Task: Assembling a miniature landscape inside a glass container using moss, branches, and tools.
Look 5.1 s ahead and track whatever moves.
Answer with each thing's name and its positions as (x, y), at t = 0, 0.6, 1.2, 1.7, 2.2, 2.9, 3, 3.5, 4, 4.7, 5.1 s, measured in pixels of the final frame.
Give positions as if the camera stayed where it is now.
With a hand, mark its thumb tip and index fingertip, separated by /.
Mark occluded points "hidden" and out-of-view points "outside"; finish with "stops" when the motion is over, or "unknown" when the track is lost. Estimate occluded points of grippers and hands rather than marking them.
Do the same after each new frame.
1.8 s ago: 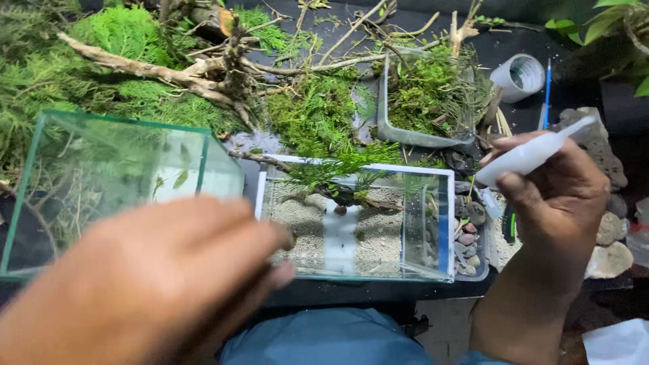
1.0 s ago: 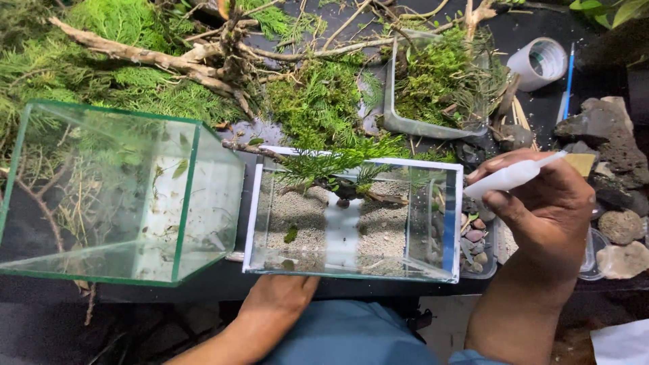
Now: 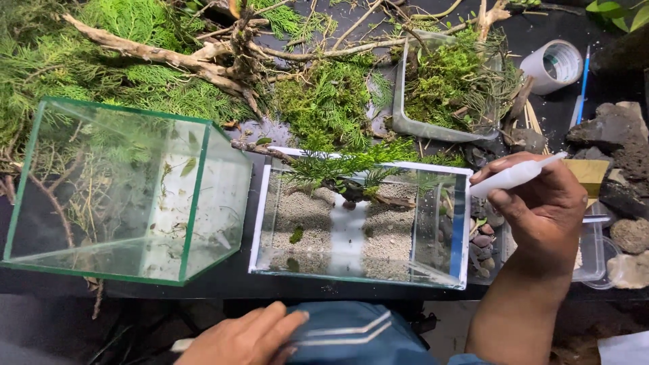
white glue bottle: (512, 176) (515, 170) (511, 168) (513, 169) (514, 173) (509, 176) (508, 176) (532, 212) (513, 258) (527, 227) (511, 233)
long metal tweezers: (296, 338) (231, 301) (257, 262) (281, 276) (320, 261) (328, 258) (320, 256) (334, 262) (362, 244) (306, 249) (155, 271)
left hand: (290, 349)/(302, 313) (226, 351)/(269, 287) (248, 327)/(295, 256) (274, 304)/(282, 289) (268, 286)/(296, 258) (283, 286)/(320, 255) (278, 280)/(298, 261) (296, 294)/(319, 256) (320, 271)/(348, 240) (291, 279)/(311, 254) (258, 271)/(259, 282)
right hand: (492, 194)/(502, 169) (496, 187)/(508, 165) (495, 184)/(504, 162) (495, 186)/(507, 165) (497, 189)/(506, 166) (491, 192)/(498, 169) (491, 193)/(499, 170) (507, 228)/(510, 206) (539, 265)/(479, 250) (510, 242)/(493, 222) (496, 247)/(478, 230)

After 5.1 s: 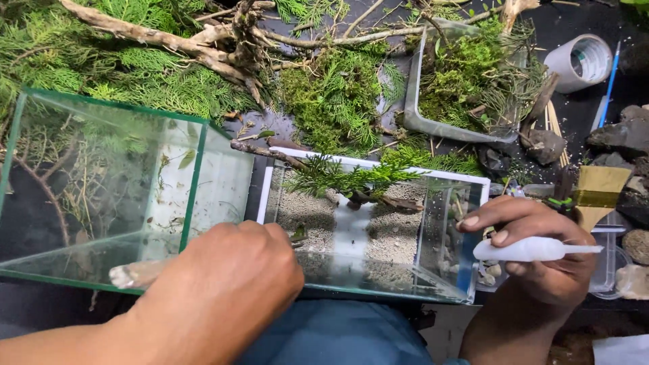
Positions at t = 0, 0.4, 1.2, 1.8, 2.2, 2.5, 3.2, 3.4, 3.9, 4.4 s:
long metal tweezers: (150, 272) (171, 268) (210, 269) (204, 277) (208, 263) (215, 260) (205, 267) (214, 260) (226, 262) (176, 273)
left hand: (258, 272)/(260, 283) (263, 268)/(272, 281) (274, 254)/(282, 280) (274, 265)/(284, 290) (282, 257)/(285, 277) (279, 257)/(287, 274) (280, 260)/(285, 282) (284, 259)/(289, 278) (281, 261)/(292, 285) (267, 273)/(271, 295)
right hand: (513, 264)/(494, 242) (514, 263)/(495, 243) (514, 269)/(500, 246) (518, 269)/(506, 245) (522, 269)/(507, 246) stops

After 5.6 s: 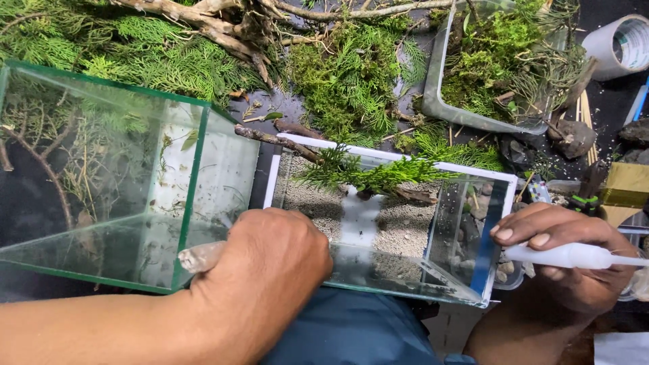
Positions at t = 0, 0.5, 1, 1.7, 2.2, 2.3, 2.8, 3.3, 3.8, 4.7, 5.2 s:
white glue bottle: (571, 257) (573, 253) (564, 262) (562, 270) (619, 254) outside outside outside outside outside outside
long metal tweezers: (209, 255) (101, 290) (332, 300) (369, 318) (356, 336) (357, 301) outside outside outside outside outside
small moss tuft: hidden (324, 227) (419, 277) (482, 252) (532, 239) (576, 223) outside hidden hidden outside outside
left hand: (276, 245)/(288, 271) (255, 269)/(249, 289) (271, 314)/(315, 289) (307, 327)/(353, 297) outside/(356, 283) (341, 346)/(355, 248) (337, 66)/(352, 14) (384, 50)/(376, 7) (371, 51)/(364, 29) outside outside
right hand: (549, 270)/(539, 245) (550, 267)/(537, 241) (519, 273)/(524, 264) (483, 263)/(502, 240) (544, 251)/(562, 225) (579, 236)/(601, 206) outside (406, 36)/outside (400, 31)/outside outside outside

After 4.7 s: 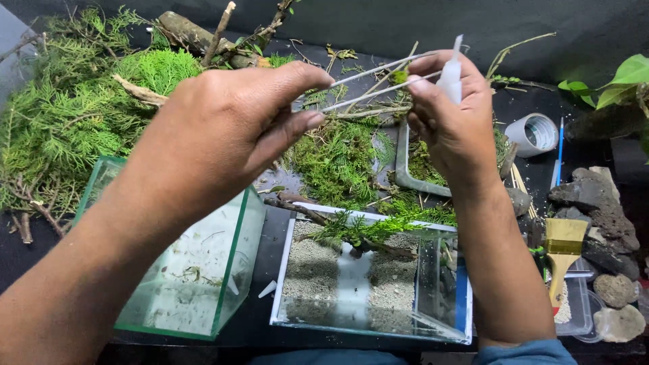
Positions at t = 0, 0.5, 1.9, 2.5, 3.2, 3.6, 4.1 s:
white glue bottle: (450, 79) (449, 82) (451, 83) (395, 108) (324, 152) (320, 162) (308, 171)
long metal tweezers: (330, 97) (315, 105) (314, 112) (243, 152) (197, 253) (195, 263) (192, 263)
small moss tuft: (400, 75) (398, 83) (397, 91) (351, 124) (296, 208) (285, 214) (276, 212)
left hand: (317, 120)/(321, 82) (297, 123)/(294, 101) (246, 125)/(257, 133) (215, 162)/(229, 152) (100, 327)/(181, 249) (145, 360)/(183, 253) (147, 351)/(181, 247)
right hand: (409, 82)/(416, 71) (407, 82)/(414, 78) (417, 76)/(417, 73) (371, 125)/(397, 91) (324, 171)/(304, 157) (323, 190)/(306, 162) (310, 196)/(296, 175)

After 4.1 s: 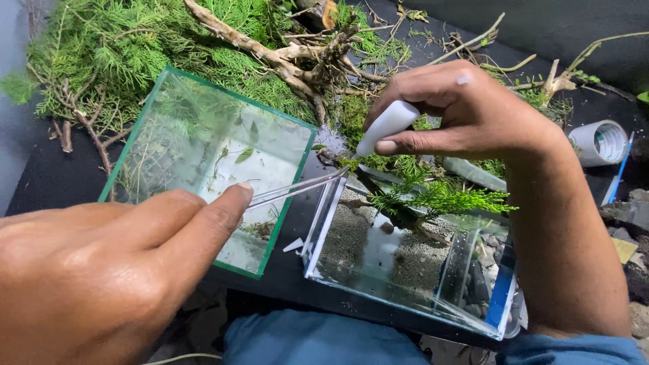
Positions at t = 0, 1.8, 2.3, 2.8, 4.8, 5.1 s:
white glue bottle: (386, 127) (379, 137) (371, 149) (390, 136) (361, 141) (362, 138)
long metal tweezers: (253, 200) hidden hidden (243, 205) stops
right hand: (383, 155)/(370, 130) (372, 162)/(359, 145) (365, 171)/(353, 151) (382, 161)/(369, 136) (359, 162)/(355, 141) (363, 157)/(356, 140)

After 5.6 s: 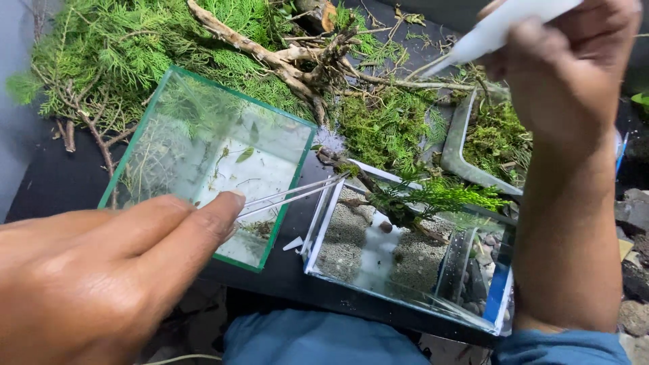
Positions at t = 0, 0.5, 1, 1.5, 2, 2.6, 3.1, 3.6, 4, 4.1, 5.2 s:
white glue bottle: (499, 28) (640, 131) (573, 208) (560, 217) (547, 214) (534, 224) (517, 279) (475, 295) (455, 281) (453, 280) (418, 271)
long metal tweezers: (247, 209) (330, 277) (264, 255) (282, 233) (280, 233) (378, 252) (333, 262) stops
small moss tuft: (348, 169) (397, 257) (373, 239) stops
left hand: (201, 298)/(239, 200) (277, 299)/(313, 265) (330, 264)/(329, 275) (332, 257)/(338, 266) (332, 256)/(337, 268) (328, 256)/(332, 262) (440, 301)/(444, 271) (478, 295)/(480, 273) (459, 297)/(437, 286) (456, 295)/(431, 288) (440, 278)/(435, 271)
right hand: (519, 31)/(536, 18) outside/(640, 118) (589, 219)/(590, 196) (576, 226)/(573, 204) (559, 223)/(555, 199) (542, 241)/(538, 212) (521, 300)/(537, 276) (451, 307)/(453, 290) (584, 241)/(592, 236) (585, 249)/(598, 244) (556, 283)/(596, 283)

